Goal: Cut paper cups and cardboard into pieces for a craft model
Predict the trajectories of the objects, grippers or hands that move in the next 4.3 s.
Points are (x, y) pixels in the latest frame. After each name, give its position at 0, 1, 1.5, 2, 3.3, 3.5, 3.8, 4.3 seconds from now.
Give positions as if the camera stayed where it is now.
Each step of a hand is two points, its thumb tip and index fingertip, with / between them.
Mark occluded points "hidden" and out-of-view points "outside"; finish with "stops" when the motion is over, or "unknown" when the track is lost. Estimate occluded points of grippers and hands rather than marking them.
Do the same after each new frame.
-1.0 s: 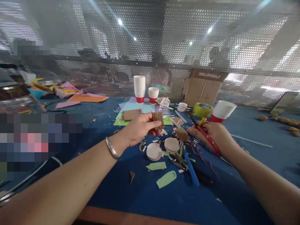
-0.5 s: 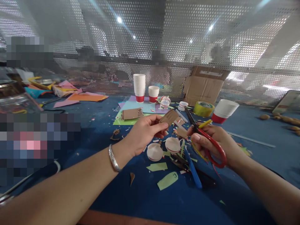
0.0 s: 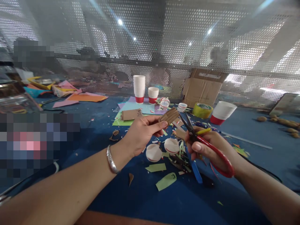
scissors with red and yellow handles: (199, 140) (198, 146) (199, 146) hidden (193, 145) (195, 141) stops
small brown cardboard piece: (169, 117) (179, 124) (180, 126) (179, 127) (179, 138) (176, 134) (176, 137) (176, 143)
left hand: (170, 123)/(169, 125) (179, 131)/(177, 133) (179, 134)/(179, 137) (180, 134)/(178, 139) (179, 133)/(178, 141) (175, 129)/(174, 133) (182, 143)/(177, 142) (184, 149)/(179, 145)
right hand: (188, 145)/(188, 149) (180, 150)/(186, 150) (179, 145)/(188, 151) unknown

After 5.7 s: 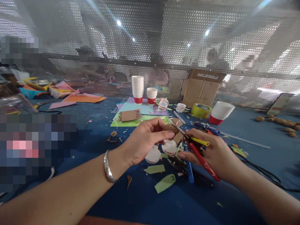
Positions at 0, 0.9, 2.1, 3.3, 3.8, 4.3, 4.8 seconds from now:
scissors with red and yellow handles: (193, 146) (194, 149) (193, 149) (201, 141) (202, 153) (203, 158) (201, 166)
small brown cardboard piece: (172, 130) (173, 133) (171, 133) (171, 130) (163, 129) (161, 125) (158, 126)
left hand: (176, 133)/(169, 133) (178, 137)/(170, 137) (177, 138)/(169, 138) (174, 133)/(172, 133) (166, 124)/(168, 126) (167, 131)/(165, 121) (164, 126)/(163, 121)
right hand: (180, 155)/(181, 138) (180, 152)/(179, 136) (181, 150)/(179, 138) (185, 139)/(193, 143) (195, 148)/(197, 150) (203, 154)/(200, 153) (194, 149)/(191, 142)

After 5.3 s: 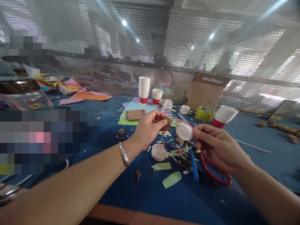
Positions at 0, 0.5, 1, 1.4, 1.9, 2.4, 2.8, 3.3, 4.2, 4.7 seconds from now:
small brown cardboard piece: (165, 123) (168, 125) (176, 140) (180, 141) (182, 140) (181, 138) (182, 136) (183, 138) (169, 128) (169, 123)
white paper cup bottom: (184, 131) (184, 135) (182, 133) (179, 135) (180, 136) (177, 136) (167, 133) (167, 133) (169, 136) (169, 136)
left hand: (168, 121)/(167, 118) (169, 122)/(169, 122) (183, 135)/(178, 135) (185, 137)/(183, 136) (185, 138)/(190, 131) (183, 142)/(186, 135) (167, 131)/(168, 126) (180, 139)/(180, 139) (174, 124)/(171, 127) (171, 123)/(173, 123)
right hand: (191, 132)/(191, 136) (189, 138)/(188, 142) (189, 146)/(184, 146) (188, 141)/(187, 143) (191, 140)/(192, 144) (191, 139)/(190, 142) (191, 138)/(191, 141) (186, 144)/(185, 147) (206, 125)/(201, 126) (214, 136)/(220, 137)

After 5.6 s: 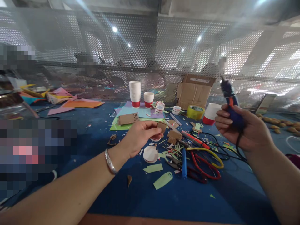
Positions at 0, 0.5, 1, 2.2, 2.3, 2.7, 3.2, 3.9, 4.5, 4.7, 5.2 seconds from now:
small brown cardboard piece: (161, 128) (165, 130) (162, 128) (163, 128) (163, 128) (163, 128) (162, 126) (160, 121) (161, 123) (162, 125) (161, 127)
blue hot glue gun: (232, 103) (231, 105) (197, 126) hidden hidden (195, 129) (195, 127) (204, 129) (201, 139) stops
left hand: (164, 129)/(165, 128) (165, 132)/(165, 128) (162, 128)/(157, 127) (162, 130)/(159, 128) (162, 130)/(160, 128) (161, 129)/(159, 128) (159, 126)/(157, 125) (158, 123)/(154, 121) (159, 125)/(156, 123) stops
right hand: (231, 106)/(227, 109) (224, 113)/(226, 118) (191, 136)/(193, 139) unknown

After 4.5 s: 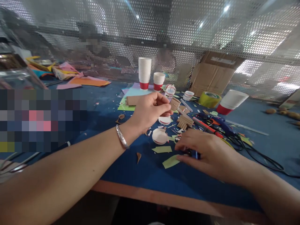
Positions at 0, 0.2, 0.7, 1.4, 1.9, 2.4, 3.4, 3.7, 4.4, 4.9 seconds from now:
small brown cardboard piece: (174, 104) (175, 107) (174, 108) (176, 112) (180, 114) (182, 119) (184, 118) (186, 120) (186, 126) (190, 126)
rounded green paper strip with a drawn face: (171, 161) (171, 162) (170, 157) (183, 129) (189, 119) (188, 120) (188, 122) (189, 125) (191, 119) (197, 116)
left hand: (172, 106)/(168, 103) (172, 107)/(169, 104) (172, 108)/(170, 105) (175, 114)/(175, 109) (180, 118)/(180, 115) (184, 120)/(185, 119) (185, 122)/(181, 122) (190, 127)/(183, 128) (190, 123)/(183, 124) (193, 122)/(187, 120)
right hand: (179, 154)/(177, 152) (177, 160)/(175, 155) (183, 157)/(182, 160) (191, 130)/(193, 131) (195, 122)/(197, 120) (195, 122)/(196, 121) (191, 126)/(195, 120) (191, 125)/(194, 121) (196, 120)/(198, 111) (191, 128)/(191, 121)

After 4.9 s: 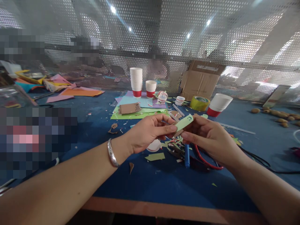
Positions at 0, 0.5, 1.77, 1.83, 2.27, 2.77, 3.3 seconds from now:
small brown cardboard piece: (179, 133) (179, 132) (167, 117) (167, 116) (164, 116) (161, 114) (164, 117)
blue hot glue gun: hidden hidden (210, 128) (210, 128) (212, 125) (219, 112) (235, 100)
rounded green paper strip with a drawn face: (184, 122) (178, 122) (161, 106) (161, 107) (156, 109) (153, 107) (155, 110)
left hand: (181, 128)/(176, 126) (182, 136)/(185, 131) (169, 118)/(168, 120) (169, 118)/(168, 120) (165, 119)/(167, 112) (165, 117)/(164, 109) (167, 121)/(167, 112)
right hand: (179, 134)/(179, 127) (179, 136)/(179, 126) (175, 147)/(170, 150) (183, 138)/(178, 140) (209, 126)/(214, 128) (215, 114)/(219, 117) (233, 98)/(231, 106)

